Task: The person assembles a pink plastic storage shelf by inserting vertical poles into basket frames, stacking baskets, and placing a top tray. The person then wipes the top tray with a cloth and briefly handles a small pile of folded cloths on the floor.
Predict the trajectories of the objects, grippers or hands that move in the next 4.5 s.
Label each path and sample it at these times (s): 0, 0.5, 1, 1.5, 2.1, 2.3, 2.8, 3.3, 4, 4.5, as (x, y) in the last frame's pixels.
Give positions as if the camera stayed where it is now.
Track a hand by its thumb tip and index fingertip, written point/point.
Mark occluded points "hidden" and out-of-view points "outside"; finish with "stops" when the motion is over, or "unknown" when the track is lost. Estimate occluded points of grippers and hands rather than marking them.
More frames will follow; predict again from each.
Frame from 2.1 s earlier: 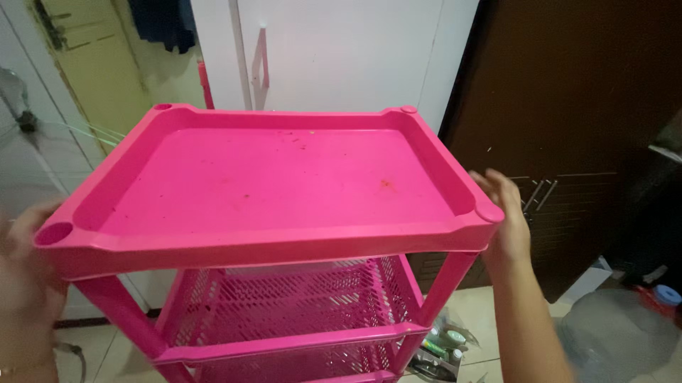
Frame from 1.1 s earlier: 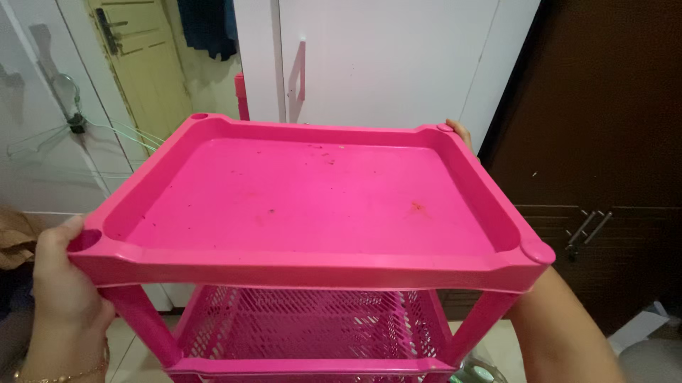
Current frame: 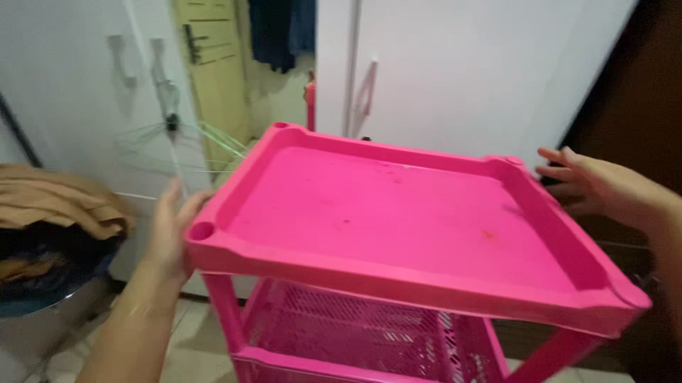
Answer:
pink plastic tiered shelf with top tray: (389, 271) (409, 256) (408, 256) (413, 263) (399, 284) (408, 288) (424, 271) (366, 274) (397, 274) (402, 276)
left hand: (173, 188)/(224, 191) (291, 114)/(314, 130) (282, 128)/(304, 140) (298, 183)/(299, 182) (283, 194)/(281, 188) (287, 192)/(285, 192) (281, 170)/(274, 141) (287, 170)/(275, 132) (322, 214)/(292, 178) (306, 186)/(276, 157)
right hand: (545, 154)/(549, 151) (413, 316)/(412, 250) (435, 296)/(435, 266) (434, 220)/(430, 199) (269, 155)/(286, 157) (268, 165)/(278, 160) (458, 142)/(466, 114) (513, 223)/(519, 201) (561, 280)/(513, 221) (519, 211)/(515, 184)

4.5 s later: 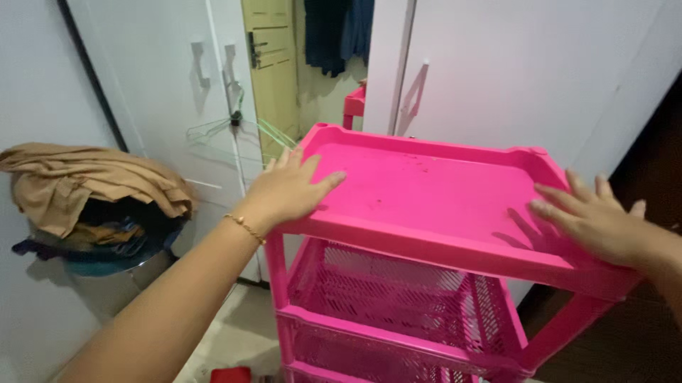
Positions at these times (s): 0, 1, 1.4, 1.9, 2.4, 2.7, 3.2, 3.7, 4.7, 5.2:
pink plastic tiered shelf with top tray: (421, 261) (390, 260) (421, 265) (391, 256) (388, 252) (392, 250) (389, 263) (386, 277) outside outside
left hand: (341, 174)/(317, 151) (292, 243)/(293, 243) (297, 249)/(294, 250) (278, 251)/(276, 256) (267, 243)/(266, 245) (267, 242)/(265, 245) (279, 243)/(261, 243) outside/(453, 321) outside outside
right hand: (537, 208)/(537, 186) (190, 181)/(207, 155) (181, 175)/(195, 148) (569, 113)/(570, 120) (504, 143)/(509, 133) (497, 143)/(500, 131) (530, 187)/(523, 178) (574, 179)/(573, 176) (661, 288)/(539, 165) (539, 298)/(471, 220)

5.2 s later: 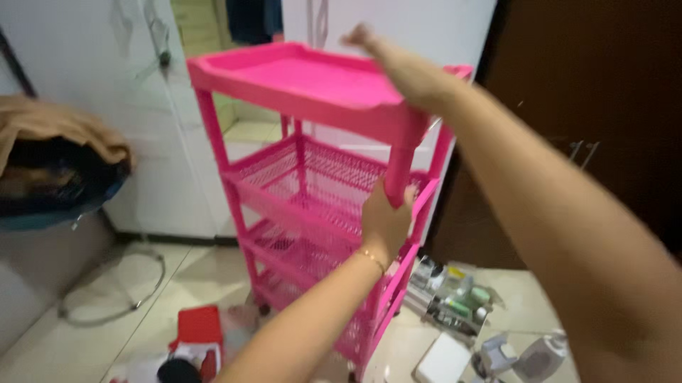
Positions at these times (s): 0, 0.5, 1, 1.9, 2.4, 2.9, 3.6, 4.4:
pink plastic tiered shelf with top tray: (325, 197) (332, 208) (333, 220) (308, 209) (318, 208) (327, 188) (330, 202) (329, 195)
left hand: (410, 190)/(395, 181) (344, 208)/(341, 203) (270, 200)/(262, 199) (315, 173)/(294, 153) (347, 166)/(343, 170) (356, 160)/(349, 162) (264, 171)/(257, 169) (234, 120)/(191, 100)
right hand: (368, 38)/(350, 43) (365, 130)/(392, 107) (301, 100)/(331, 86) (342, 122)/(341, 72) (339, 21)/(334, 16) (267, 48)/(277, 37) (367, 105)/(366, 78) (398, 78)/(400, 60)

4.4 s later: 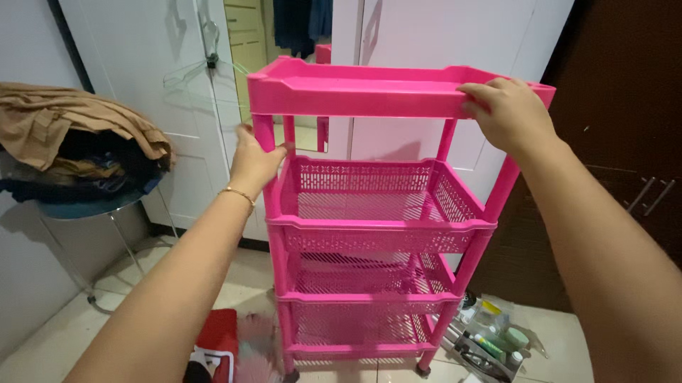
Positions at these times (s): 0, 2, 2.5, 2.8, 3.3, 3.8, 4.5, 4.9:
pink plastic tiered shelf with top tray: (378, 218) (384, 220) (388, 229) (391, 190) (391, 190) (391, 190) (386, 156) (385, 141)
small grey cloth: hidden hidden hidden outside outside (448, 200) (470, 86) (462, 85)
left hand: (289, 137)/(249, 116) (342, 132)/(336, 104) unknown
right hand: (463, 103)/(465, 85) (460, 124)/(475, 112) (470, 203)/(474, 186) outside outside (456, 199)/(458, 187) (444, 81)/(465, 80) (440, 86)/(458, 91)

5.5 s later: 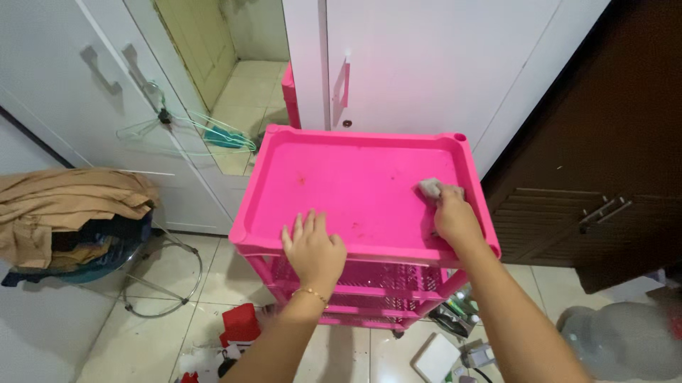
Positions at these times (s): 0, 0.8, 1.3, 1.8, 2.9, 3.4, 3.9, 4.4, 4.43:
pink plastic tiered shelf with top tray: (360, 218) (362, 219) (360, 216) (363, 216) (377, 211) stops
small grey cloth: (432, 191) (442, 165) (446, 178) (447, 184) (416, 150) (313, 141) (267, 188) (321, 228) (330, 231)
left hand: (329, 234)/(318, 211) (327, 242)/(316, 215) (325, 239)/(314, 214) (325, 237)/(316, 211) (253, 224)/(248, 209) (253, 234)/(250, 225) (255, 207)/(247, 218) (247, 227)/(244, 220) (247, 227)/(244, 220)
right hand: (438, 199)/(439, 179) (436, 193)/(441, 178) (443, 199)/(443, 191) (452, 193)/(448, 174) (419, 157)/(424, 154) (316, 139)/(327, 132) (283, 201)/(262, 199) (337, 245)/(320, 248) (349, 243)/(332, 249)

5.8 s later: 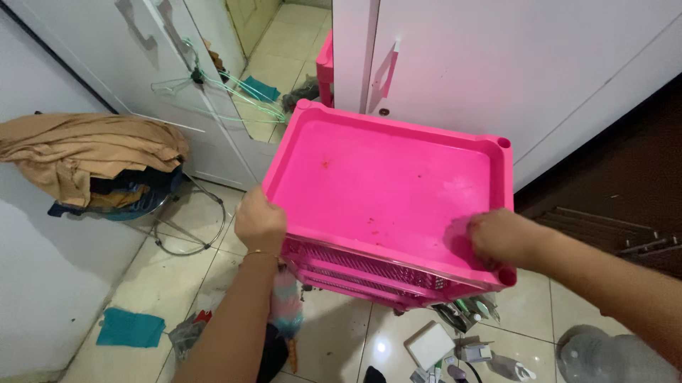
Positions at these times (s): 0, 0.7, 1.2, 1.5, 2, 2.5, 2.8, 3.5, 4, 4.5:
small grey cloth: hidden (426, 192) (432, 203) (344, 216) (347, 185) (449, 153) (347, 136) (349, 162) (321, 150) (301, 148)
left hand: (267, 203)/(264, 193) (265, 205)/(257, 195) (265, 203)/(258, 195) (268, 205)/(261, 200) (266, 210)/(260, 200) (264, 202)/(256, 181) (259, 205)/(256, 182) (263, 208)/(257, 187) stops
right hand: (489, 255)/(491, 253) (439, 205)/(440, 194) (440, 224)/(446, 216) (366, 229)/(366, 218) (357, 196)/(362, 193) (457, 159)/(462, 157) (346, 140)/(347, 144) (357, 155)/(354, 164) (329, 157)/(327, 146) (318, 153)/(302, 141)

